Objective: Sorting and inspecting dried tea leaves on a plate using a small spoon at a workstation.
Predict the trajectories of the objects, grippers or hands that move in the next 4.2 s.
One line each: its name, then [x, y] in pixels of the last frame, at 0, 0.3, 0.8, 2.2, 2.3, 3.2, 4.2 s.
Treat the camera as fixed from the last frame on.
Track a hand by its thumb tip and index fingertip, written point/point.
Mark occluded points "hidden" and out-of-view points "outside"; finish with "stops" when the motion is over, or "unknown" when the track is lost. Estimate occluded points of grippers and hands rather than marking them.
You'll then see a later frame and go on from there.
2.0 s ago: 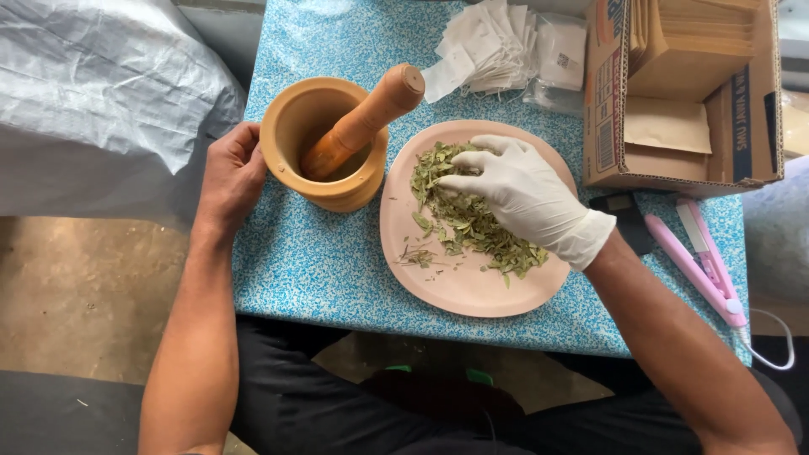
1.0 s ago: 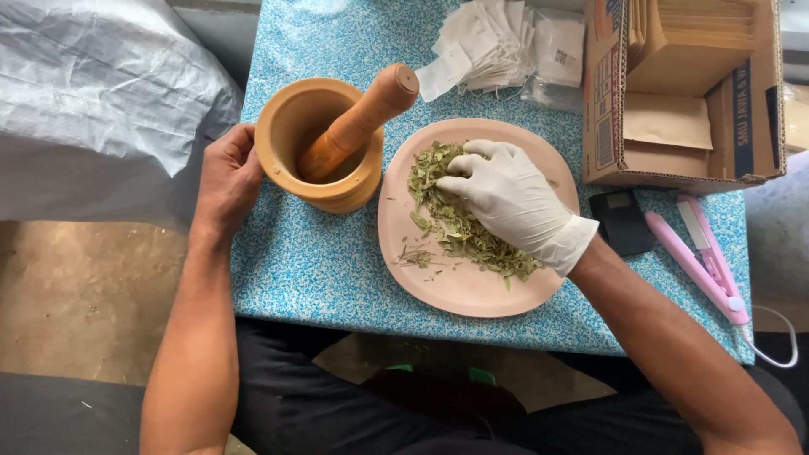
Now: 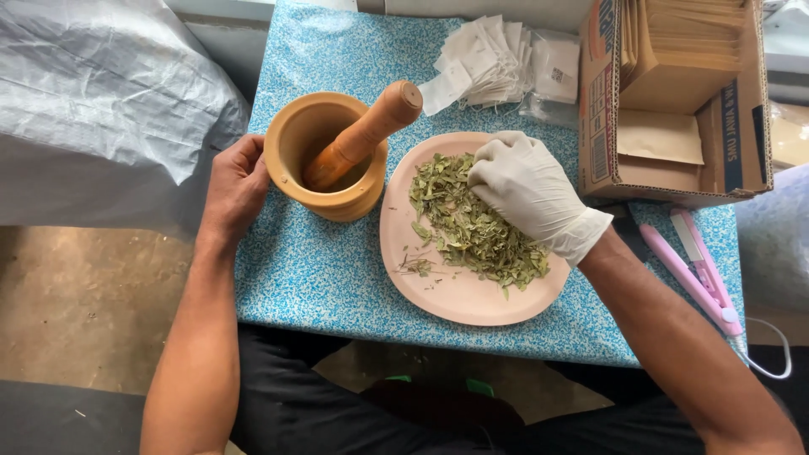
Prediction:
dried green tea leaves: [470, 221] [476, 218] [473, 220] [470, 223] [467, 225] [472, 230] [469, 191]
right hand: [473, 185]/[480, 185] [493, 180]/[492, 179] [501, 256]/[486, 214] [496, 205]/[469, 199] [487, 208]/[457, 209] [446, 170]/[453, 171] [403, 252]/[400, 247]

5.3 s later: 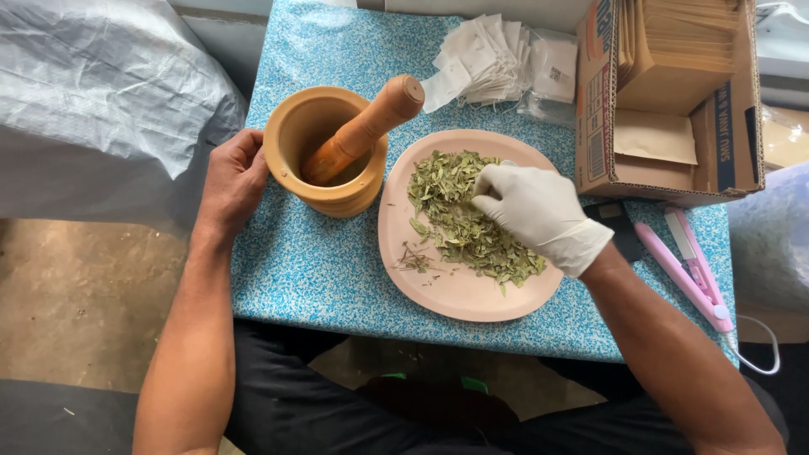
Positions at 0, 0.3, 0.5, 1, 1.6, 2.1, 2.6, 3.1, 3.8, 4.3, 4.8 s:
dried green tea leaves: [465, 220] [473, 215] [470, 217] [471, 188] [461, 214] [468, 217] [471, 219] [474, 216] [468, 213] [474, 214] [474, 220]
right hand: [473, 199]/[481, 201] [495, 189]/[503, 187] [487, 193]/[490, 190] [414, 246]/[420, 244] [491, 257]/[481, 223] [491, 203]/[483, 199] [469, 173]/[464, 173] [498, 185]/[489, 181] [516, 237]/[511, 221] [513, 199]/[500, 194] [461, 166]/[446, 165]

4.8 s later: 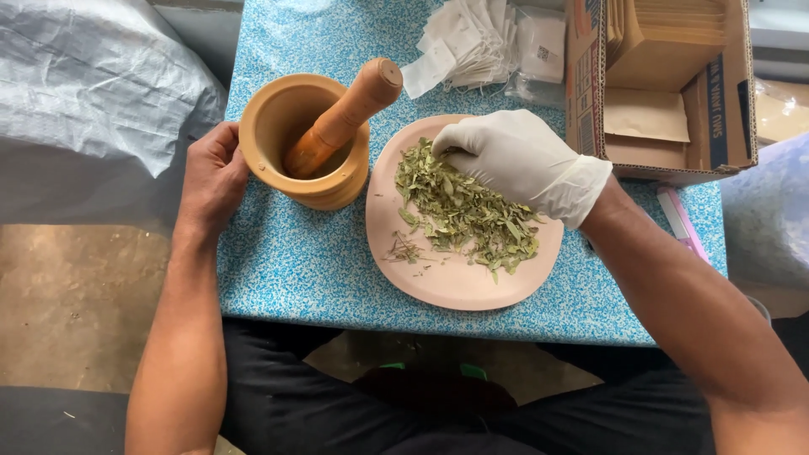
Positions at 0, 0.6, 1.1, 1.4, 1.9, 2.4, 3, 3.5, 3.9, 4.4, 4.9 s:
dried green tea leaves: [463, 207] [463, 210] [469, 205] [465, 201] [458, 199] [460, 199] [465, 187] [465, 187] [472, 196] [465, 199] [446, 190]
right hand: [448, 153]/[434, 152] [443, 151]/[428, 148] [474, 158]/[450, 136] [493, 170]/[484, 172] [486, 187]/[502, 186] [503, 177]/[510, 181] [410, 249]/[423, 241] [534, 198]/[525, 194] [516, 211]/[512, 205] [517, 208]/[519, 203] [478, 210]/[472, 206]

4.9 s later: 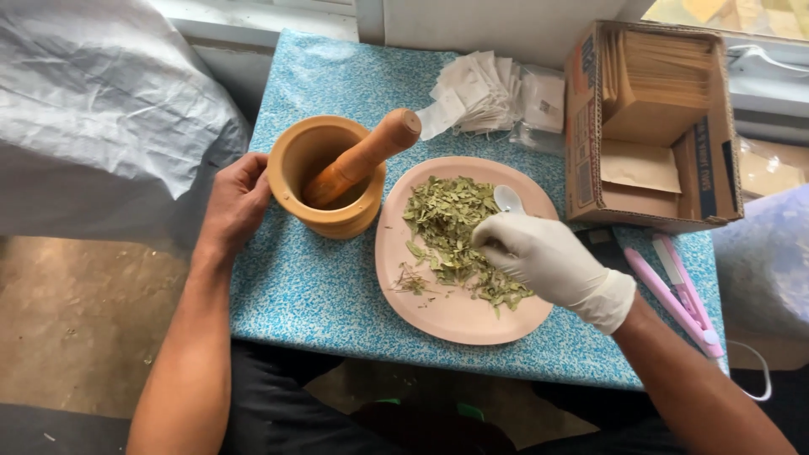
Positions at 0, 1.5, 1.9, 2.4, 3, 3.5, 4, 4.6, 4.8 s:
right hand: [482, 246]/[477, 242] [499, 254]/[501, 242] [462, 207]/[454, 203] [508, 247]/[489, 242] [505, 237]/[507, 235] [496, 219]/[495, 219] [432, 274]/[435, 271] [498, 277]/[490, 228] [506, 306]/[505, 257]

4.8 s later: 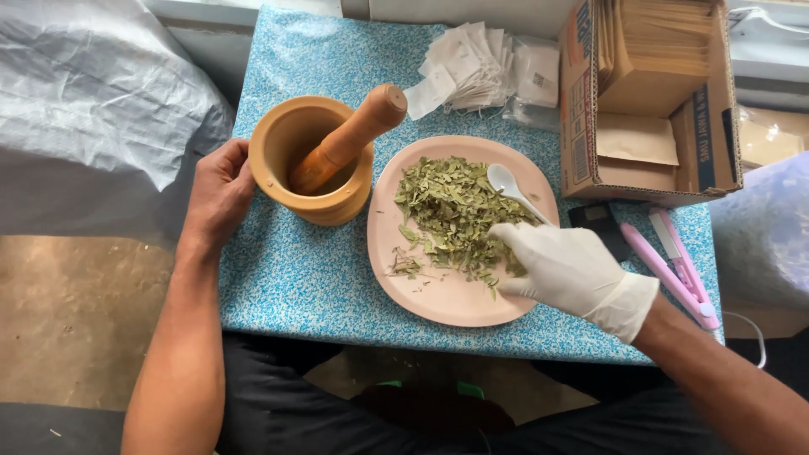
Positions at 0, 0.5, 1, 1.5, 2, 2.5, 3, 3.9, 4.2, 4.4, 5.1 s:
dried green tea leaves: [455, 212] [445, 210] [455, 211] [446, 207] [444, 210] [449, 209] [438, 206] [452, 211] [452, 209] [445, 209] [441, 201]
right hand: [501, 287]/[499, 238] [474, 221]/[479, 214] [516, 192]/[519, 190] [470, 234]/[464, 237] [474, 226]/[478, 224] [485, 217]/[487, 212] [457, 229]/[459, 227] [507, 249]/[509, 214] [495, 247]/[498, 196] [477, 226]/[474, 201] [458, 271]/[439, 230]

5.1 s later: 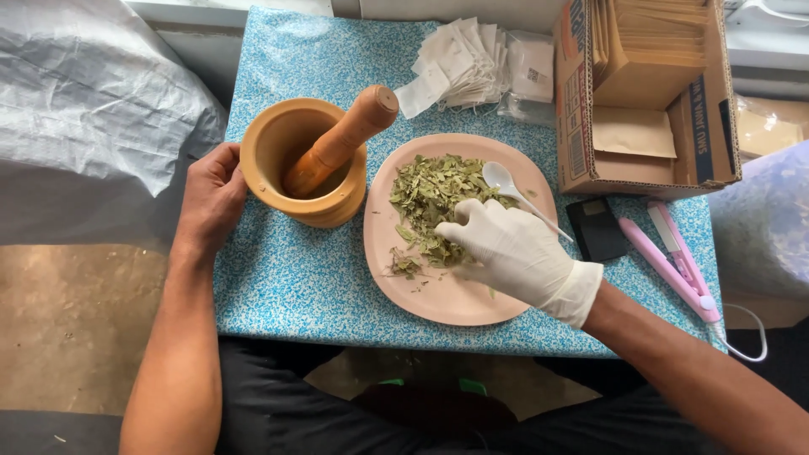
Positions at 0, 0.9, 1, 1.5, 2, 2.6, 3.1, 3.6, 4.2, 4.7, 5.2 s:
dried green tea leaves: [439, 200] [429, 204] [431, 201] [454, 205] [452, 203] [451, 206] [452, 205] [440, 194] [445, 201] [443, 201] [433, 199]
right hand: [457, 270]/[437, 230] [444, 218]/[434, 174] [433, 195]/[432, 158] [538, 205]/[538, 192] [513, 200]/[519, 192] [506, 190]/[516, 186] [510, 186]/[521, 183] [438, 248]/[449, 243] [478, 245]/[494, 232] [486, 232]/[495, 221] [450, 224]/[449, 182]

